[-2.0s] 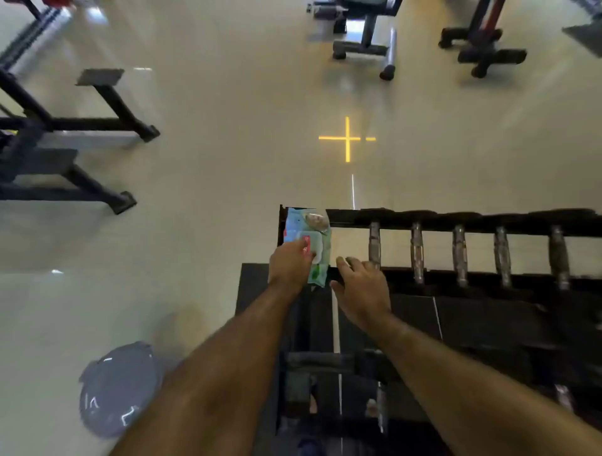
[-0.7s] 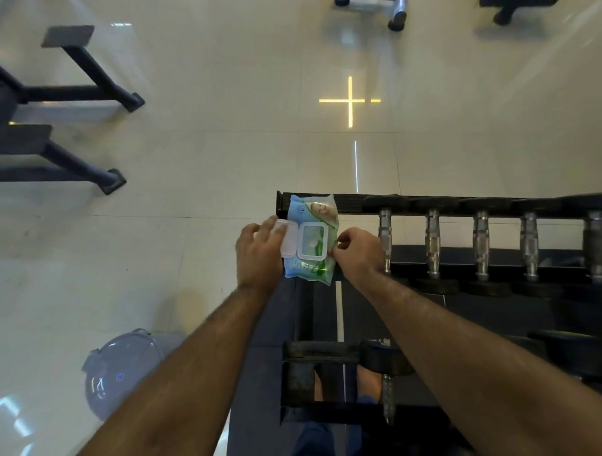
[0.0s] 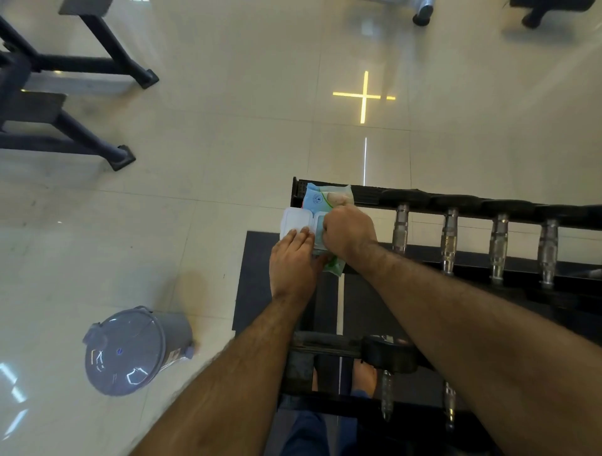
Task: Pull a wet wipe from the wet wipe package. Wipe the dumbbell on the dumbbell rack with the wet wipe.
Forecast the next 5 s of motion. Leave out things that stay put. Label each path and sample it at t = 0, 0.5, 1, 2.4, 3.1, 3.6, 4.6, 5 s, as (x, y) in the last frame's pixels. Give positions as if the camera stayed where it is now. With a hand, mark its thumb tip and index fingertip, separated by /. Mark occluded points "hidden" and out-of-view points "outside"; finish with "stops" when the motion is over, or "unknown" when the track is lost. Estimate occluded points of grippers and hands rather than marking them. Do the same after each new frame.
white wet wipe: hidden hidden hidden (384, 124) (520, 166) outside hidden outside
left hand: (328, 259)/(310, 234) (326, 257)/(307, 233) (327, 259)/(306, 235) (354, 135)/(350, 147) (509, 133)/(481, 89) unknown
right hand: (322, 228)/(334, 218) (321, 240)/(328, 218) (322, 229)/(329, 229) outside/(458, 33) (596, 105)/(600, 95) outside unknown

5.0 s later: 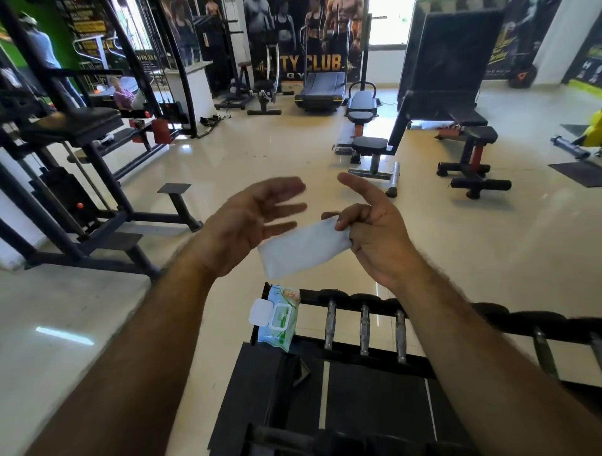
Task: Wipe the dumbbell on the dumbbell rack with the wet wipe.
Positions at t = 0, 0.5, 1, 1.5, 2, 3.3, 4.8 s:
white wet wipe: (304, 247) (308, 258) (316, 279) (311, 342) (332, 303) (335, 330) (295, 312)
left hand: (277, 225)/(298, 192) (309, 260)/(308, 233) (309, 273)/(307, 278) (309, 340)/(310, 334) (329, 309)/(334, 301) (332, 340)/(337, 336) (291, 312)/(293, 307)
right hand: (347, 242)/(338, 184) (321, 253)/(319, 239) (326, 276)/(330, 272) (354, 343)/(370, 321) (328, 346)/(364, 318) (325, 353)/(363, 319) (305, 354)/(312, 347)

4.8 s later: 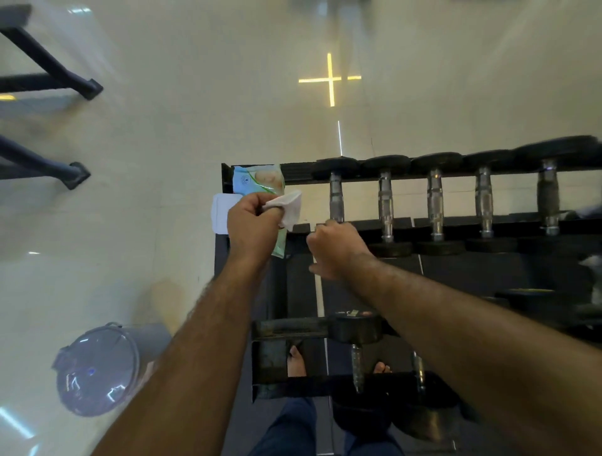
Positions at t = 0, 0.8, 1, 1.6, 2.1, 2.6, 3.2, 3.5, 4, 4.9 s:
white wet wipe: (286, 208) (300, 207) (318, 184) (346, 182) (358, 216) (334, 185) (300, 203) (271, 209) (266, 219) (341, 191)
left hand: (279, 210)/(280, 201) (292, 203)/(292, 197) (311, 185)/(314, 176) (339, 194)/(345, 186) (356, 216)/(356, 216) (330, 188)/(332, 188) (296, 195)/(297, 190) (260, 203)/(258, 198) (253, 212)/(252, 207) (338, 194)/(339, 182)
right hand: (310, 258)/(316, 246) (340, 242)/(376, 191) (341, 248)/(391, 185) (344, 251)/(391, 185) (345, 251)/(390, 186) (343, 251)/(391, 186) (337, 255)/(371, 192) (318, 256)/(321, 239) (322, 264)/(321, 242) (344, 253)/(393, 184)

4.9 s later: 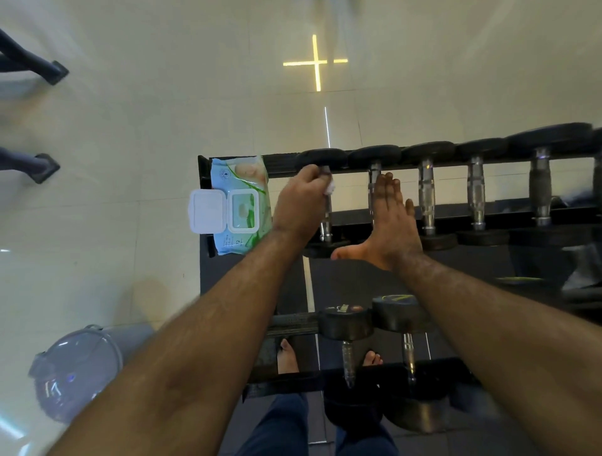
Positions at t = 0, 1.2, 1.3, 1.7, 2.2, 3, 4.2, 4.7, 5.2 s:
white wet wipe: (328, 185) (346, 240) (301, 241) (321, 226) (328, 215) (320, 216) (395, 219) (391, 224) (389, 217)
left hand: (325, 188)/(326, 175) (334, 242)/(339, 241) (306, 234)/(311, 232) (316, 233)/(322, 228) (323, 217)/(332, 209) (315, 209)/(319, 206) (384, 219)/(386, 216) (381, 226)/(386, 218) (382, 217)/(388, 208)
right hand: (332, 252)/(383, 176) (334, 255)/(381, 176) (333, 254)/(380, 176) (332, 252)/(382, 175) (333, 253)/(381, 176) (342, 243)/(382, 176) (400, 250)/(431, 169) stops

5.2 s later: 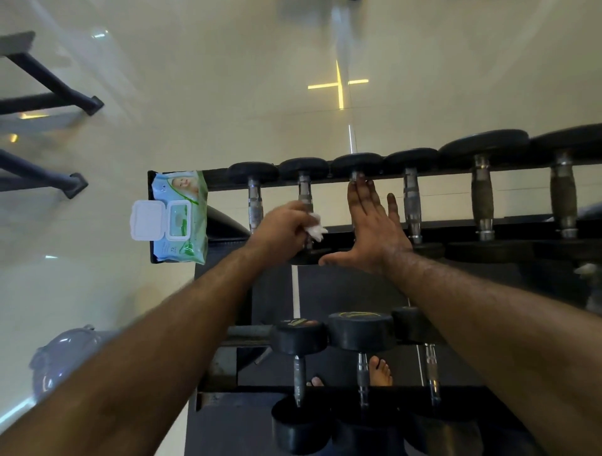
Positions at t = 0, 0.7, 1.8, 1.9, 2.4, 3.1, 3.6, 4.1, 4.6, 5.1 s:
white wet wipe: (316, 228) (304, 235) (205, 228) (200, 230) (221, 236) (325, 190) (313, 198) (295, 186) (327, 230) (296, 182)
left hand: (307, 228)/(316, 219) (290, 242)/(296, 248) (209, 232)/(206, 221) (202, 235)/(199, 223) (221, 240)/(221, 230) (309, 197)/(318, 190) (301, 205)/(308, 193) (278, 189)/(292, 175) (317, 230)/(328, 223) (287, 180)/(295, 171)
right hand: (317, 259)/(355, 180) (317, 259)/(354, 179) (294, 255)/(295, 242) (289, 253)/(290, 247) (287, 264)/(301, 236) (306, 263)/(358, 184) stops

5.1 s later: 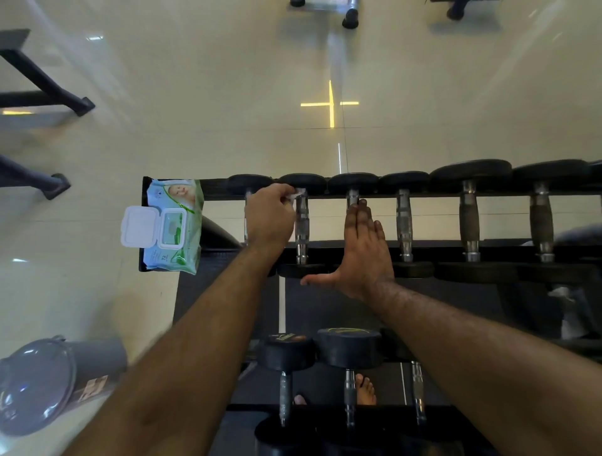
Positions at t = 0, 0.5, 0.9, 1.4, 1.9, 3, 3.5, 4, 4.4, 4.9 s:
white wet wipe: (294, 196) (307, 219) (267, 231) (210, 248) (224, 270) (315, 219) (319, 240) (323, 262) (297, 211) (305, 259)
left hand: (286, 194)/(294, 185) (288, 225)/(304, 212) (292, 265)/(301, 259) (206, 243)/(206, 236) (219, 263)/(220, 255) (308, 236)/(317, 224) (307, 237)/(318, 226) (315, 260)/(323, 261) (292, 213)/(298, 207) (304, 254)/(309, 253)
right hand: (300, 278)/(357, 203) (299, 277)/(357, 202) (301, 276)/(356, 202) (276, 265)/(275, 260) (288, 284)/(293, 265) (297, 280)/(349, 202) (296, 280)/(348, 201) (297, 281)/(349, 201) (299, 279)/(349, 202) (307, 277)/(347, 205)

